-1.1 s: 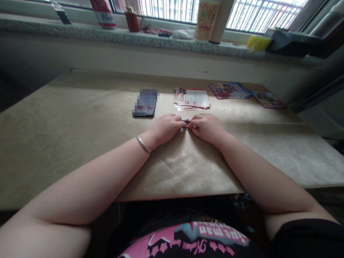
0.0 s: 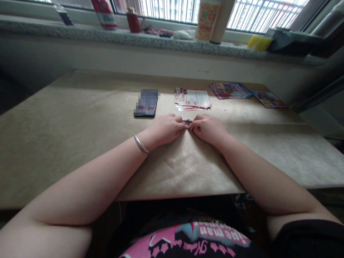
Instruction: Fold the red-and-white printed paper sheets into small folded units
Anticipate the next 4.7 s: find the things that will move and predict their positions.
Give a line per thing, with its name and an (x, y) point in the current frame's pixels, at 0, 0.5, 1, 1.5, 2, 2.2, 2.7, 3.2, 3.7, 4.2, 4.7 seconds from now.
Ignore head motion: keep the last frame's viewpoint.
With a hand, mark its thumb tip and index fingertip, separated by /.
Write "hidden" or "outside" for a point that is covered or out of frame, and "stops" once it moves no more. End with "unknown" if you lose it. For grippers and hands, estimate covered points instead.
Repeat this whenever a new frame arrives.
left hand: (178, 129)/(186, 128) (179, 130)/(182, 129) (177, 129)/(179, 131) (179, 128)/(176, 131) (181, 128)/(179, 123) (183, 130)/(182, 122) (182, 129)/(181, 124) (179, 127)/(182, 127) (183, 130)/(182, 132) (179, 128)/(182, 129) (182, 128)/(180, 130)
right hand: (194, 127)/(189, 130) (196, 127)/(190, 129) (200, 128)/(194, 130) (200, 127)/(195, 131) (191, 130)/(191, 126) (191, 132)/(190, 126) (188, 125)/(188, 124) (192, 129)/(190, 130) (191, 130)/(188, 133) stops

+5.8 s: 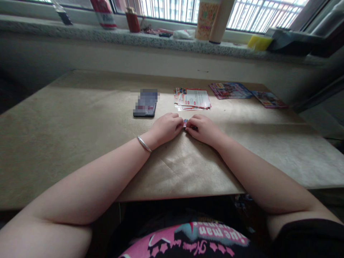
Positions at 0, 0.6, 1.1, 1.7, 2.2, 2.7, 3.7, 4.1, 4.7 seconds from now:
right hand: (188, 128)/(188, 130) (188, 126)/(191, 129) (188, 126)/(192, 129) (188, 126)/(192, 129) (189, 126)/(191, 127) (190, 127)/(188, 128) (192, 128)/(188, 130) (195, 128)/(191, 130) (199, 129)/(193, 130)

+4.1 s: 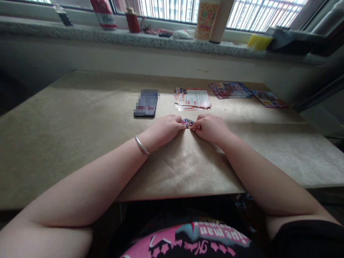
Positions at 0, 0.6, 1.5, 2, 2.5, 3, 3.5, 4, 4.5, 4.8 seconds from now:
left hand: (181, 128)/(182, 131) (177, 129)/(178, 131) (178, 131)/(179, 131) (183, 130)/(181, 129) (181, 128)/(182, 126) (185, 135)/(184, 125) (181, 131)/(188, 128) (178, 127)/(185, 128) (183, 129)/(182, 130) (185, 128)/(182, 130)
right hand: (195, 128)/(191, 130) (199, 128)/(194, 130) (199, 128)/(194, 130) (199, 127)/(193, 130) (197, 126)/(189, 124) (194, 128)/(189, 128) (192, 129)/(190, 129) (188, 130)/(188, 130) (189, 127)/(189, 130) (189, 127)/(191, 131)

